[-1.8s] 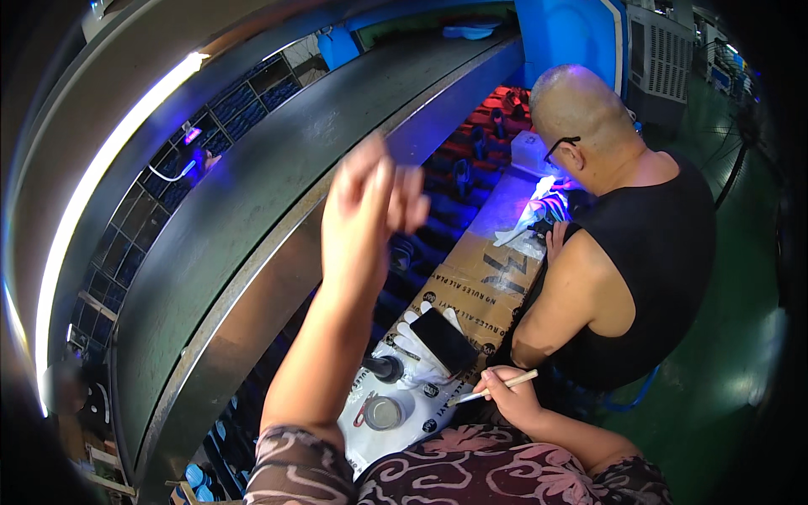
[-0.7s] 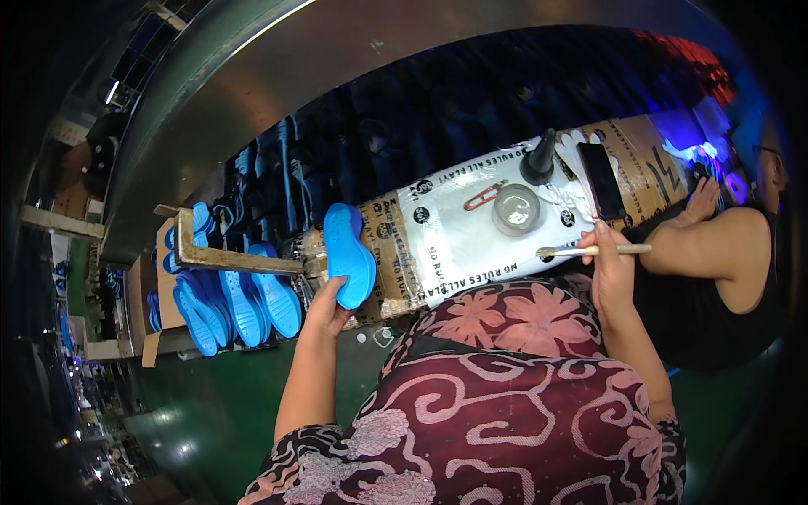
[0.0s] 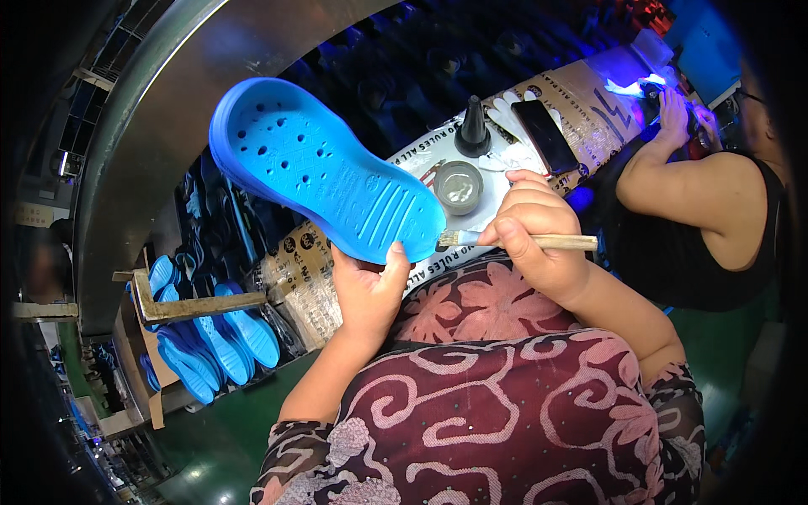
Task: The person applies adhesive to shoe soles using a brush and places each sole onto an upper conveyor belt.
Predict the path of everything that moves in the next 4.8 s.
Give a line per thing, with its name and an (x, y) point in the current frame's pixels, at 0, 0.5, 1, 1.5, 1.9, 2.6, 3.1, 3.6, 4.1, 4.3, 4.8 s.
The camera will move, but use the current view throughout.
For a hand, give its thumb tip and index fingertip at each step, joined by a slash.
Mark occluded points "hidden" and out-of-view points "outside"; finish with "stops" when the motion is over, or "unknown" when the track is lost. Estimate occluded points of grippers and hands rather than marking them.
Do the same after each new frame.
wooden-handled glue brush: (518, 240) (513, 249) (514, 252) (521, 247) (520, 235) (520, 238) (529, 235) (512, 252) (550, 233) (558, 231) (605, 229)
blue shoe soles: (326, 177) (329, 172) (327, 176) (317, 186) (315, 184) (320, 183) (322, 182) (311, 190) (325, 175) (333, 167) (550, 113)
left hand: (398, 244)/(366, 214) (399, 245)/(365, 213) (396, 243)/(362, 211) (395, 239)/(348, 209) (390, 234)/(344, 206) (387, 235)/(345, 205) (394, 239)/(350, 208) (400, 248)/(354, 215) (395, 235)/(350, 203) (400, 228)/(359, 195) (507, 245)/(492, 164)
right hand: (496, 224)/(496, 242) (490, 239)/(496, 245) (492, 248)/(499, 247) (497, 238)/(499, 247) (509, 219)/(501, 237) (506, 223)/(504, 234) (508, 223)/(509, 232) (496, 246)/(498, 250) (550, 201)/(535, 231) (558, 197)/(542, 226) (596, 204)/(585, 221)

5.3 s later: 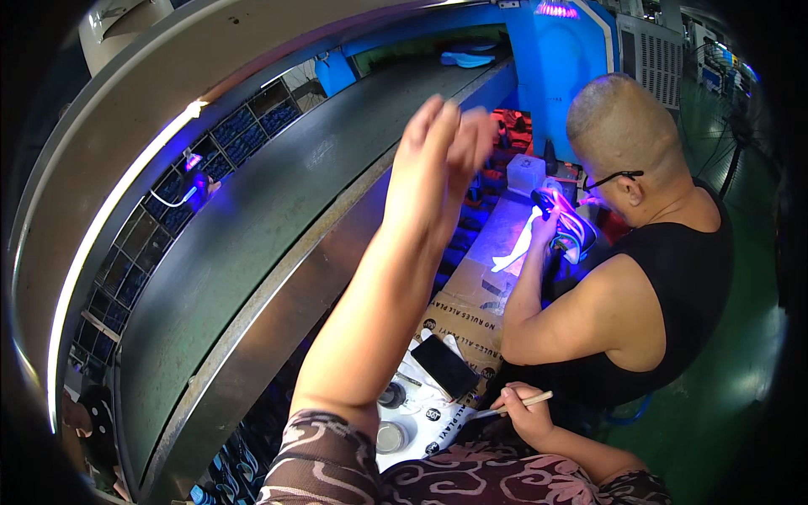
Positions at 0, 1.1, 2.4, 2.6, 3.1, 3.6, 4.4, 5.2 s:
wooden-handled glue brush: (508, 407) (418, 441) (415, 429) (399, 431) (400, 431) (399, 429) (374, 488) (371, 494)
blue shoe soles: hidden outside outside outside outside (272, 493) (265, 472) (263, 475)
left hand: (439, 116)/(446, 113) outside outside outside outside outside/(315, 497) (334, 497)/(310, 486) (338, 498)/(313, 487)
right hand: (502, 392)/(496, 409) (407, 423)/(414, 438) (400, 420)/(405, 428) (384, 432)/(393, 432) (381, 431)/(393, 432) (388, 415)/(393, 427) (357, 483)/(370, 487) (355, 493)/(365, 494)

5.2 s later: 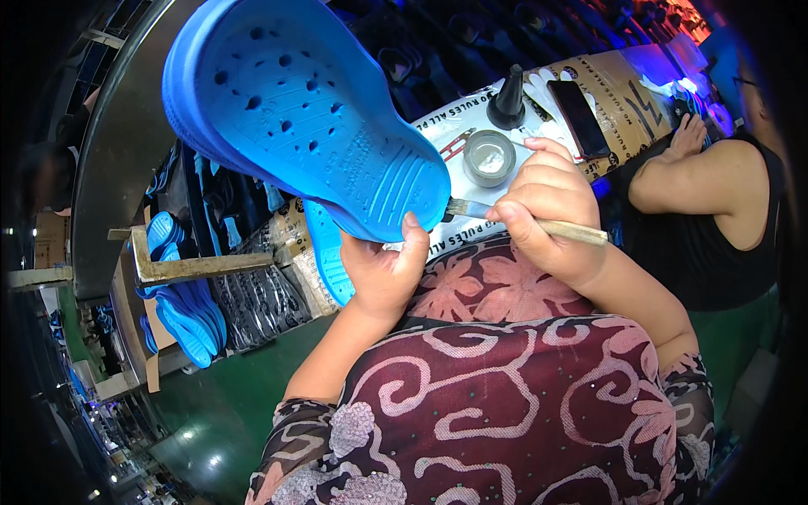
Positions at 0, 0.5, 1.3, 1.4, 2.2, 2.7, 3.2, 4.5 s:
wooden-handled glue brush: (528, 221) (530, 220) (541, 212) (553, 206) (649, 211) (645, 209) (609, 192) (564, 218)
blue shoe soles: (313, 126) (290, 141) (305, 132) (309, 129) hidden hidden hidden hidden
blue shoe soles: (328, 250) (328, 250) (328, 250) (328, 250) (328, 250) (334, 244) (338, 240) (355, 145)
left hand: (414, 219)/(377, 188) (415, 218)/(388, 196) (414, 216)/(380, 186) (414, 215)/(380, 184) (710, 157)/(688, 120) unknown
right hand: (500, 209)/(507, 218) (500, 204)/(508, 216) (514, 186)/(520, 206) (530, 178)/(532, 203) (640, 187)/(623, 202) (650, 189)/(634, 201) (603, 169)/(587, 187) (543, 190)/(543, 216)

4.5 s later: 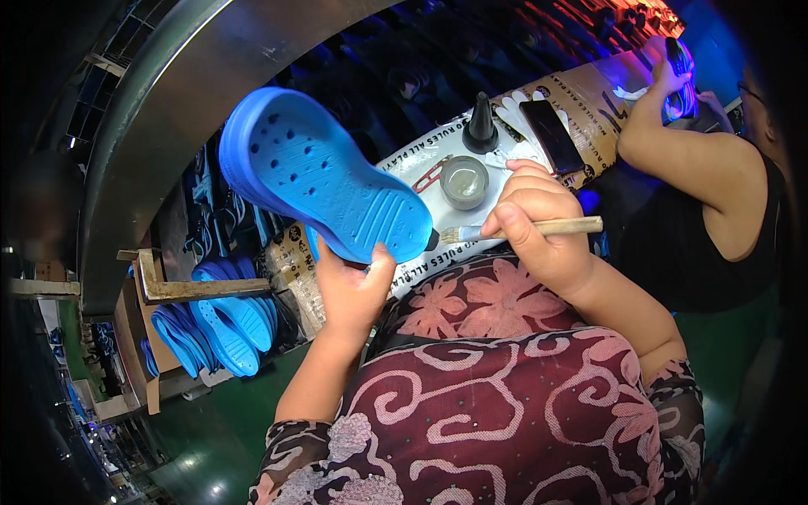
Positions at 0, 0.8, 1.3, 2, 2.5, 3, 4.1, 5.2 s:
wooden-handled glue brush: (520, 230) (506, 233) (510, 233) (511, 232) (512, 229) (598, 205) (585, 208) (515, 234)
blue shoe soles: (326, 179) (335, 175) (321, 188) (305, 212) (321, 178) (313, 145) hidden hidden
blue shoe soles: (314, 242) (314, 242) (314, 242) (314, 242) (314, 242) (314, 242) (314, 242) (332, 167)
left hand: (378, 244)/(348, 209) (392, 251)/(363, 214) (396, 246)/(379, 219) (392, 241)/(386, 228) (395, 245)/(381, 226) (365, 226)/(334, 176) (332, 245)/(317, 242) (396, 240)/(369, 212)
right hand: (497, 206)/(502, 230) (478, 219)/(490, 233) (483, 224)/(491, 233) (489, 218)/(491, 234) (495, 207)/(496, 227) (567, 178)/(558, 200) (585, 187)/(570, 203) (496, 216)/(498, 234)

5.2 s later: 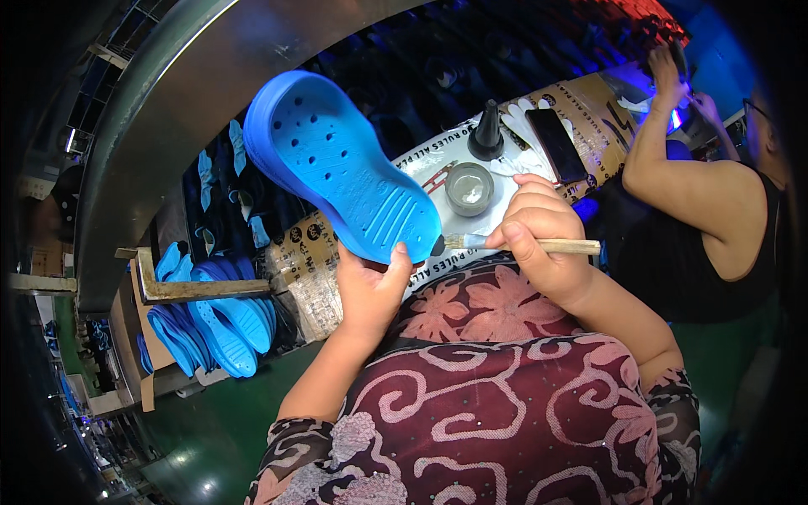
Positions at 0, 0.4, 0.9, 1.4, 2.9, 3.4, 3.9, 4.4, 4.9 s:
wooden-handled glue brush: (523, 244) (525, 231) (526, 236) (507, 241) (520, 234) (584, 216) (618, 221) (598, 212) (535, 190)
blue shoe soles: (341, 172) (340, 166) (336, 169) (312, 187) (328, 173) (327, 137) hidden hidden hidden
left hand: (402, 246)/(374, 217) (407, 249)/(377, 218) (410, 248)/(384, 218) (409, 240)/(392, 218) (414, 250)/(391, 220) (395, 240)/(359, 192) unknown
right hand: (505, 226)/(505, 243) (506, 213)/(507, 234) (503, 218)/(507, 234) (495, 229)/(495, 239) (503, 213)/(504, 236) (558, 189)/(549, 215) (619, 200)/(605, 219) (597, 192)/(585, 209) (534, 164)/(528, 189)

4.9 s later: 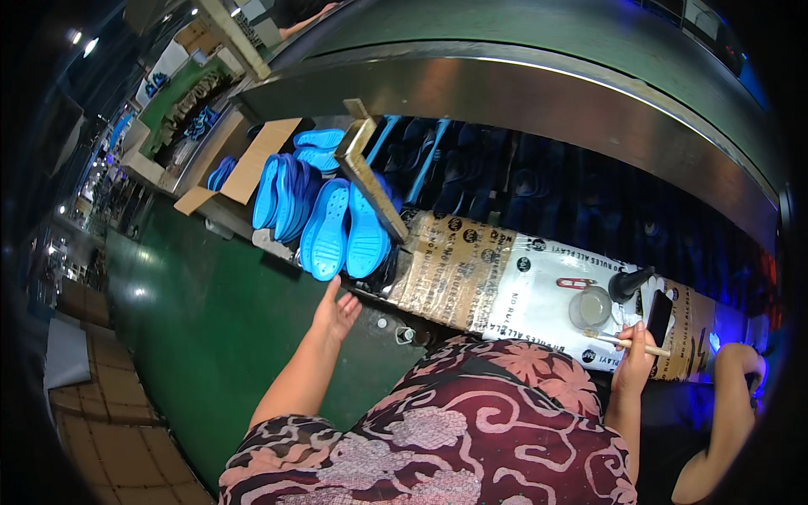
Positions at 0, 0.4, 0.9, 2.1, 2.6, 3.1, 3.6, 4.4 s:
wooden-handled glue brush: (627, 343) (617, 351) (613, 351) (610, 318) (638, 340) (615, 361) (616, 356) (610, 356)
blue shoe soles: (367, 230) (364, 236) (377, 314) (513, 306) (512, 280) (538, 230) stops
blue shoe soles: (377, 232) (372, 239) (410, 289) (517, 291) stops
left hand: (340, 278)/(342, 287) (357, 267)/(357, 263) (351, 344)/(362, 324) (479, 306)/(479, 295) (485, 294)/(478, 287) (542, 307)/(538, 274) (550, 313)/(549, 294) (545, 309)/(547, 286)
right hand: (640, 327)/(624, 339) (634, 331)/(615, 346) (625, 332)/(609, 344) (605, 304)/(604, 313) (656, 324)/(635, 332) (617, 342)/(603, 352) (611, 333)/(603, 348) (600, 337)/(600, 347)

